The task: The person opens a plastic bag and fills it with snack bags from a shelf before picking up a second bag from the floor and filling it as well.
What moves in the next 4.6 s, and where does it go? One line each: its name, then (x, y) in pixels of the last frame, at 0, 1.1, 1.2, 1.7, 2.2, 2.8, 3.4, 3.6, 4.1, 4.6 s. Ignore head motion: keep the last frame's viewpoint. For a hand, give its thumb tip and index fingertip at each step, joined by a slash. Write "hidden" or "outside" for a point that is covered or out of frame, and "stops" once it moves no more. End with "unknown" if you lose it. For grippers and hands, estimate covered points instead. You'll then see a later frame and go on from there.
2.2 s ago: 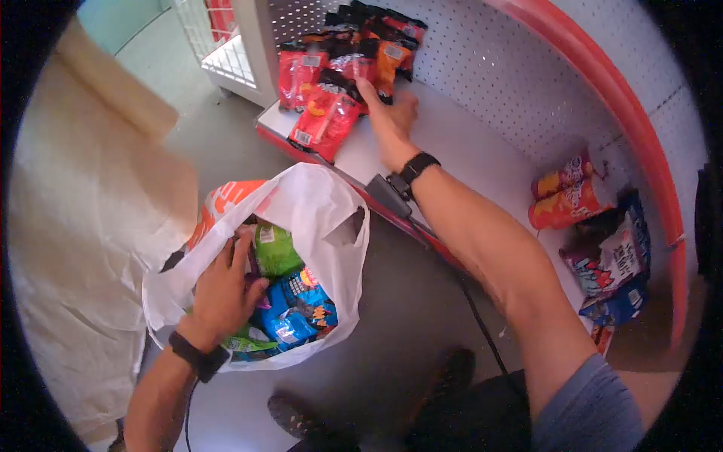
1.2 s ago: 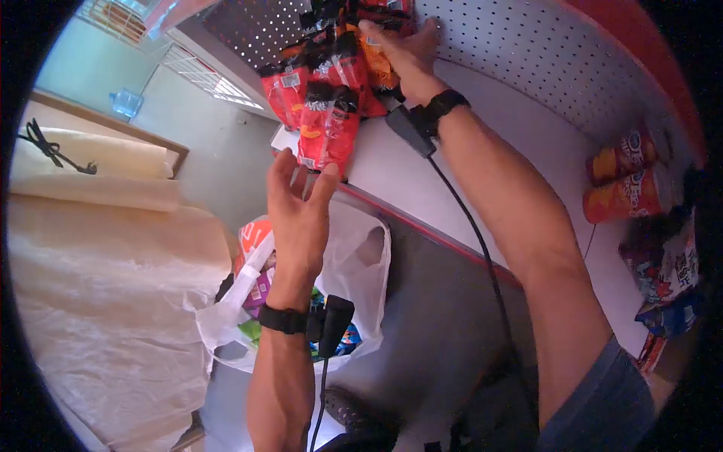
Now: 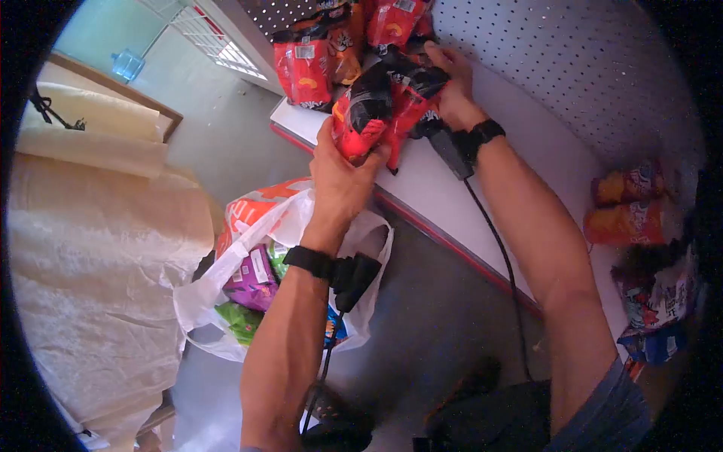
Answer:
white plastic bag with orange print: (282, 271) (282, 271) (282, 271) (303, 282) (301, 267) (301, 257) (301, 269) stops
red and black snack bag: (361, 113) (212, 282) (222, 280) (278, 290) hidden hidden hidden hidden (257, 296) (257, 296)
red and black snack bag: (409, 102) (238, 328) (306, 377) stops
orange and black snack bag: hidden (270, 292) (260, 279) (286, 275) (297, 275) (299, 260) stops
left hand: (381, 149)/(331, 122) (227, 334)/(211, 259) (239, 339)/(221, 260) (293, 323)/(276, 252) (313, 311)/(291, 247) (312, 281)/(275, 222) (311, 272)/(282, 223) (317, 272)/(281, 220) stops
right hand: (430, 45)/(421, 51) (222, 244)/(230, 240) (234, 252)/(239, 240) (287, 252)/(304, 237) (252, 176)/(261, 167) (253, 173)/(278, 151) (283, 118)/(320, 89) (291, 110)/(335, 76) (325, 66)/(374, 47) outside

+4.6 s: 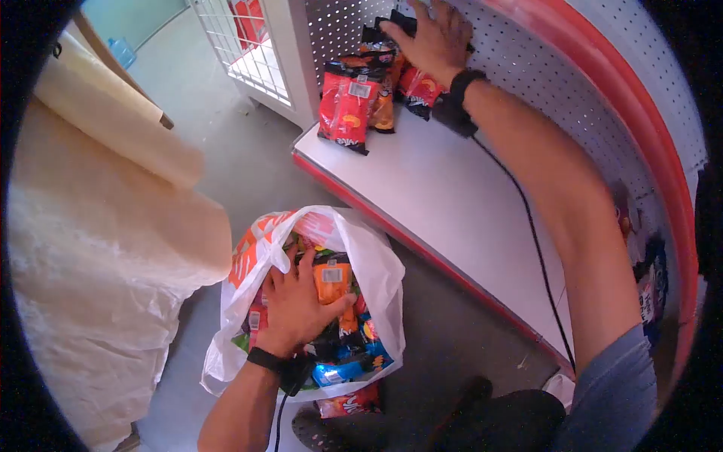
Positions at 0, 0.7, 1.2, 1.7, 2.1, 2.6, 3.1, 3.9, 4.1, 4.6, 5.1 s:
red and black snack bag: (347, 107) (347, 107) (347, 107) (347, 107) (347, 107) (353, 105) (321, 119) (279, 260) (278, 242) (279, 254) (273, 269)
orange and black snack bag: (381, 96) (381, 96) (381, 96) (381, 96) (407, 154) (376, 122) (343, 121) (289, 289) (287, 276) (312, 289) (297, 303)
orange and black snack bag: hidden (429, 90) (495, 175) (493, 176) (493, 173) (492, 170) (494, 164) (491, 164) (491, 165) (488, 155) (497, 157)
bunch of red snack bags: hidden (451, 69) (491, 140) (494, 141) (493, 139) (490, 137) (491, 133) hidden hidden hidden (452, 149)
left hand: (350, 299)/(307, 251) (349, 300)/(309, 251) (344, 284)/(319, 244) (402, 216)/(419, 174) (408, 180)/(396, 148) (385, 154)/(357, 121) (365, 155)/(328, 155) (282, 320)/(269, 287) (277, 305)/(263, 265) (332, 322)/(299, 264) (254, 315)/(237, 280)
right hand: (406, 16)/outside (432, 83)/(461, 71) (518, 175)/(520, 174) (518, 175)/(521, 176) (520, 173)/(522, 173) (520, 170)/(520, 165) (522, 170)/(522, 161) (520, 174)/(520, 164) (520, 175)/(519, 166) (514, 168)/(514, 155) (532, 156)/(524, 142)

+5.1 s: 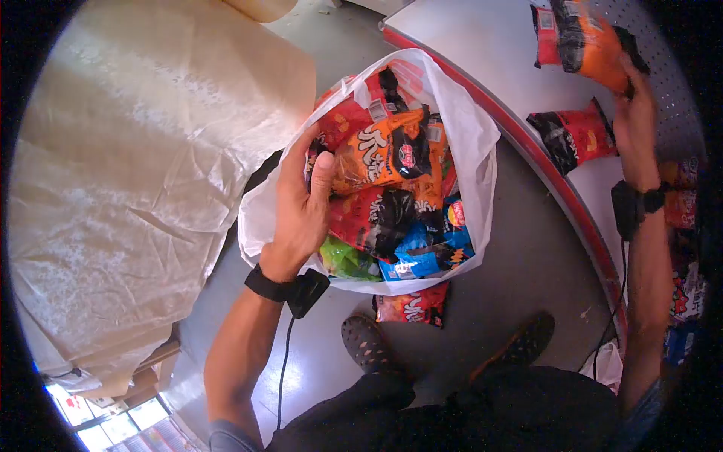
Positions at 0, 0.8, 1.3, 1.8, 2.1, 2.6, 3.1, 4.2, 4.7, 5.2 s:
white plastic bag with orange print: (378, 175) (378, 175) (385, 184) (403, 182) (407, 184) (425, 178) (433, 181) (437, 174) (444, 171) (442, 171)
orange and black snack bag: (593, 47) (410, 226) (425, 219) (425, 230) (442, 240) (441, 244) (470, 275) stops
bunch of red snack bags: (549, 36) (442, 104) (444, 86) (446, 94) (468, 101) (477, 104) (513, 125) (489, 202) (522, 196) (464, 194)
left hand: (330, 156)/(316, 126) (415, 275)/(393, 122) (411, 244)/(416, 127) (426, 255)/(420, 134) (439, 244)/(420, 115) (437, 239)/(428, 117) (459, 172)/(444, 104) (478, 144)/(464, 105) (487, 116)/(462, 99) (401, 227)/(418, 167)
right hand: (625, 58)/(617, 47) (424, 202)/(451, 173) (465, 175)/(489, 140) (510, 139)/(509, 131) (518, 135)/(516, 124) (564, 114)/(560, 104) (600, 130)/(571, 106) (619, 153)/(586, 138) (627, 171)/(593, 152) (626, 159)/(597, 142)

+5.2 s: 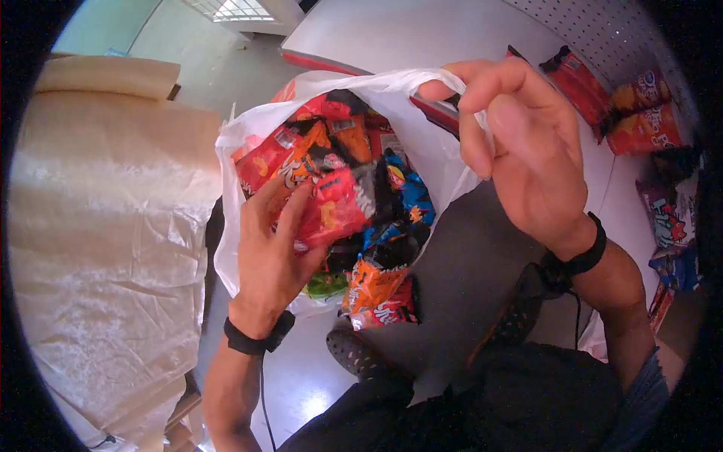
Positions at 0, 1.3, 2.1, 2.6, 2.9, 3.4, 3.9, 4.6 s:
white plastic bag with orange print: (345, 181) (342, 187) (322, 203) (327, 206) (337, 208) (328, 212) (321, 203) (317, 206)
red and black snack bag: (390, 308) (390, 308) (390, 308) (390, 308) (390, 308) (399, 307) (372, 290) (288, 216)
orange and black snack bag: (376, 280) (376, 280) (431, 308) (352, 166) (379, 173) (362, 178) stops
bunch of red snack bags: (339, 206) (398, 160) (398, 160) (398, 160) hidden hidden hidden hidden
left hand: (323, 244)/(311, 187) (406, 221)/(387, 178) (407, 321)/(422, 295) (368, 202)/(320, 149) (406, 231)/(373, 168) (387, 316)/(403, 290) (390, 317)/(353, 229) (257, 276)/(234, 252)
right hand: (500, 103)/(458, 99) (506, 125)/(455, 117) (505, 117)/(461, 110) (515, 126)/(462, 115) (522, 130)/(468, 119) (517, 121)/(479, 115) (533, 107)/(488, 92) (383, 262)/(368, 254)

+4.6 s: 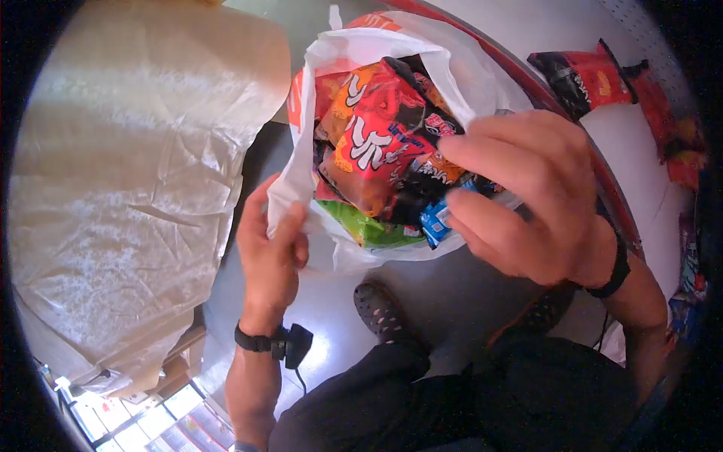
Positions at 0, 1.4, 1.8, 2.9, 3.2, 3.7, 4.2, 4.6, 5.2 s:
white plastic bag with orange print: (390, 141) (352, 177) (377, 163) (394, 159) (419, 145) (439, 137) (433, 141) (391, 150) (379, 147)
red and black snack bag: (378, 136) (369, 151) (351, 117) (311, 158) stops
left hand: (306, 210)/(280, 180) (250, 250)/(247, 240) (276, 244)/(272, 232) (280, 268)/(261, 236) (293, 249)/(269, 224) (280, 232)/(274, 214) (300, 231)/(284, 217) (310, 229)/(290, 211) (316, 217)/(288, 205)
right hand: (482, 216)/(477, 202) (423, 132)/(374, 99) (393, 161)/(389, 150) (384, 233)/(376, 220) (475, 159)/(459, 142) (564, 97)/(572, 52) (583, 120)/(595, 78) (622, 78)/(635, 69) (616, 68)/(622, 55)

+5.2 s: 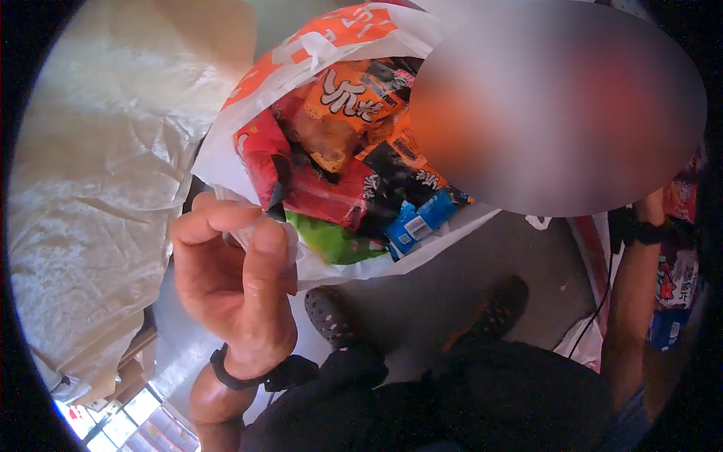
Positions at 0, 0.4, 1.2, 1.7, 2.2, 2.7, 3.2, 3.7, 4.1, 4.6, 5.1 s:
white plastic bag with orange print: (350, 147) (284, 156) (341, 131) (354, 138) (376, 147) (378, 161) (365, 145) (379, 143) (390, 135) (417, 137) (378, 143)
red and black snack bag: hidden (384, 33) (392, 201) (349, 17) (304, 46) (347, 63) stops
red and black snack bag: hidden (403, 234) (399, 280) (444, 312) (444, 312) (416, 334) (392, 350) (351, 171) (351, 171) (351, 171) hidden
left hand: (271, 227)/(239, 210) (265, 227)/(231, 215) (249, 239)/(222, 224) (218, 267)/(195, 254) (229, 249)/(208, 240) (232, 269)/(211, 235) (188, 204)/(177, 188) (186, 223)/(175, 194) (199, 219)/(195, 166) (390, 273)/(329, 170) (160, 256)/(129, 185)
right hand: (601, 90)/(606, 78) (433, 121)/(400, 70) (398, 214)/(394, 143) (349, 20)/outside (356, 78)/(337, 58) (427, 321)/(409, 315) (395, 331)/(367, 321) (395, 169)/(368, 141) (477, 128)/(488, 116) (395, 332)/(400, 318) (420, 291)/(424, 283)

